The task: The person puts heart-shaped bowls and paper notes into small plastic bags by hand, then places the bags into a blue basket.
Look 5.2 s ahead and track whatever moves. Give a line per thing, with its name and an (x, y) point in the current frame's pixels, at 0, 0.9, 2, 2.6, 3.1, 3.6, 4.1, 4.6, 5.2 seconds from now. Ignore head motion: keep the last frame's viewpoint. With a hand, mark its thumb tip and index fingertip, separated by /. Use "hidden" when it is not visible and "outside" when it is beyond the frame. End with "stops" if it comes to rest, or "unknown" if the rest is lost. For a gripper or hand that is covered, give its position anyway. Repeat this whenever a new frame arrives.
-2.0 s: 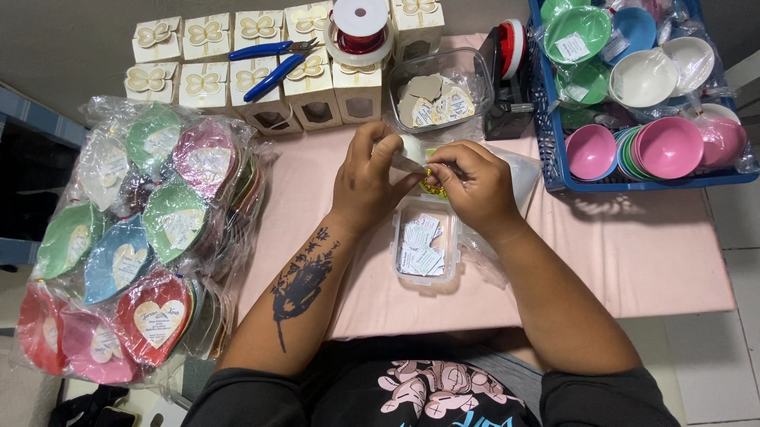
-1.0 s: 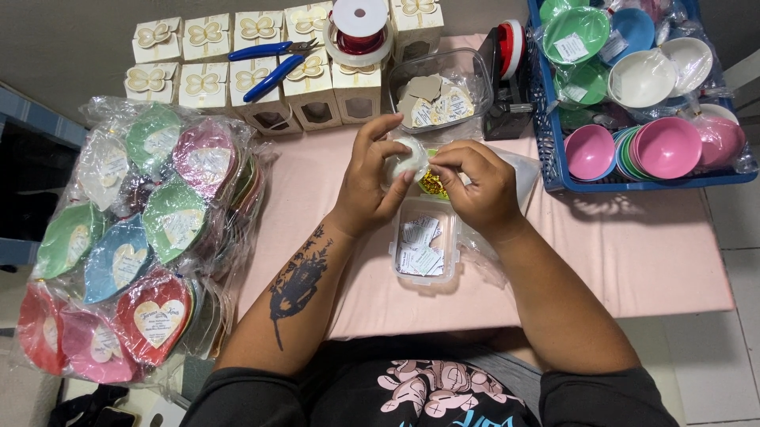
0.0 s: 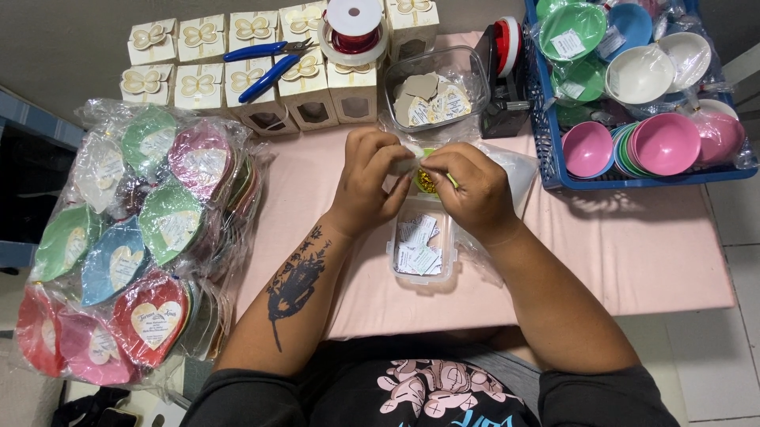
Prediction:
white bowl with paper note in a clear plastic bag: (400, 170) (393, 191) (386, 194) (390, 197) (386, 185) stops
left hand: (412, 170)/(411, 157) (415, 182)/(414, 166) (411, 182)/(412, 177) (416, 183)/(415, 183) (405, 162)/(404, 167) stops
right hand: (428, 163)/(422, 163) (421, 170)/(415, 170) (421, 171)/(414, 166) (428, 161)/(428, 152) (438, 180)/(440, 176) (441, 184)/(442, 181) (437, 184)/(439, 180) (439, 181)/(443, 178) (450, 180)/(448, 177)

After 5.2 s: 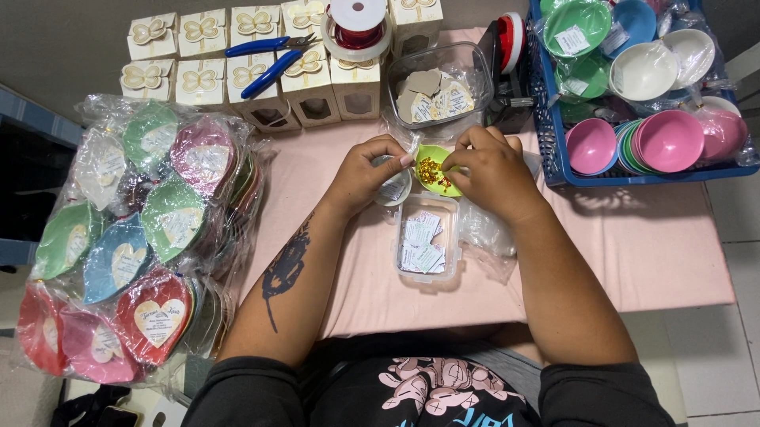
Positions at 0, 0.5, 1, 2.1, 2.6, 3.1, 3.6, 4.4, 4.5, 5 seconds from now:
right hand: (453, 175)/(451, 172) (447, 181)/(448, 177) (443, 179)/(443, 173) (441, 176)/(441, 172) (442, 175)/(441, 175) (439, 175)/(438, 167) (436, 174)/(437, 167) (429, 170)/(425, 166) (430, 169)/(426, 165) (436, 158)/(432, 148)

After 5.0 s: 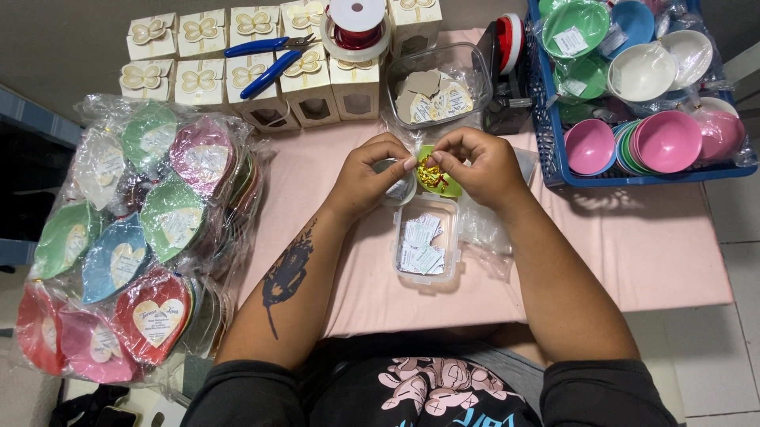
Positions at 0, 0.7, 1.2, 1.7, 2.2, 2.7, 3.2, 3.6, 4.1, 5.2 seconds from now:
gold twist tie: (430, 161) (418, 165) stops
right hand: (435, 157)/(432, 147) (424, 171)/(423, 163) (419, 170)/(419, 166) (423, 174)/(432, 138) (421, 171)/(429, 132) (418, 174)/(423, 129) (417, 177)/(414, 155) (419, 174)/(420, 163) (423, 170)/(424, 164) (423, 167)/(425, 162)

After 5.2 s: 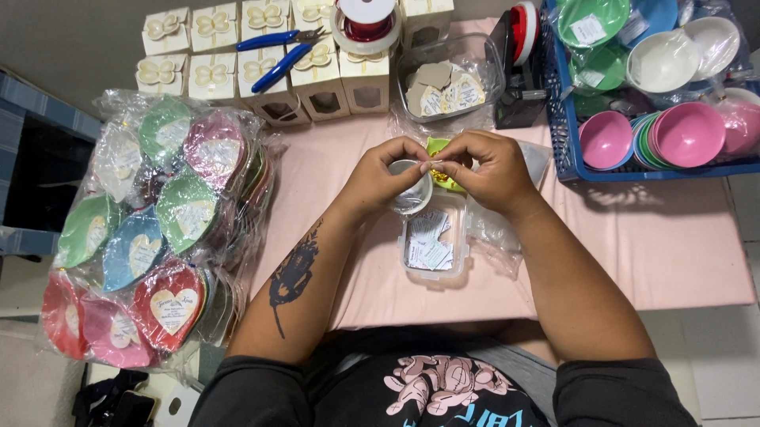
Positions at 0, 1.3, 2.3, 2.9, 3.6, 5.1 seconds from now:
white bowl with paper note in a clear plastic bag: (410, 189) (408, 187) (409, 176) (414, 176) (413, 180) (425, 180)
gold twist tie: (431, 164) (430, 164) (429, 149) (431, 147) (432, 147) (435, 155)
right hand: (434, 163)/(436, 158) (433, 167)/(427, 158) (435, 157)/(439, 152) (436, 154)/(438, 151) (438, 152)/(440, 144) (441, 153)/(443, 143)

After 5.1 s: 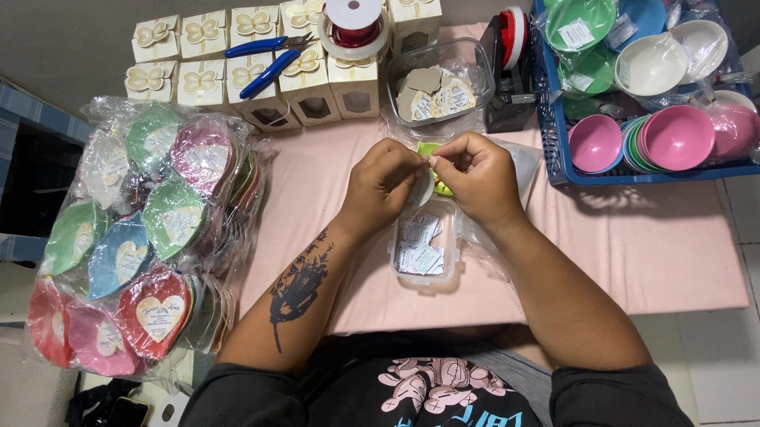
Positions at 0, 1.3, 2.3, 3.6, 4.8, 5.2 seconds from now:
white bowl with paper note in a clear plastic bag: (419, 186) (412, 194) (402, 198) (418, 148) outside outside
left hand: (420, 169)/(423, 164) (422, 171)/(425, 165) (397, 156)/(425, 160) (374, 130)/(393, 129) (392, 137)/(407, 137) (394, 138)/(409, 138)
right hand: (435, 159)/(436, 149) (433, 165)/(438, 152) (430, 172)/(431, 179) (455, 147)/(451, 151) outside outside

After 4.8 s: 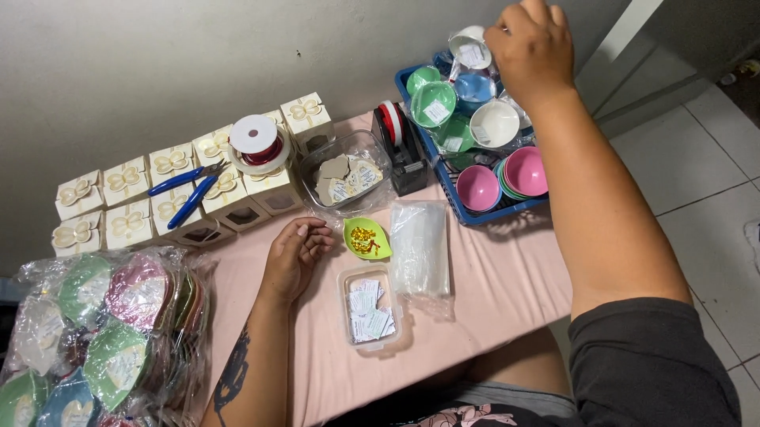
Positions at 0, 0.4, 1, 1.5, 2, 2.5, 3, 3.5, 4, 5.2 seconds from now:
white bowl with paper note in a clear plastic bag: (471, 50) (460, 58) (464, 74) (464, 74) (464, 74) (464, 74) (464, 74) (464, 74) (464, 74) hidden
left hand: (306, 228)/(320, 224) (307, 229)/(322, 225) (323, 252)/(329, 251) (313, 271)/(323, 268) (331, 272)/(336, 271) (331, 271)/(337, 272) (334, 273)/(337, 274) (340, 284)/(346, 279) (436, 312)/(451, 283) (438, 287)/(442, 283)
right hand: (512, 40)/(503, 44) (500, 65)/(480, 68) (561, 337)/(558, 333) (459, 319)/(452, 326) (443, 312)/(431, 308) (459, 304)/(449, 306) (472, 300)/(456, 300) (467, 297)/(451, 297) (469, 302)/(456, 306) (459, 297)/(456, 287)

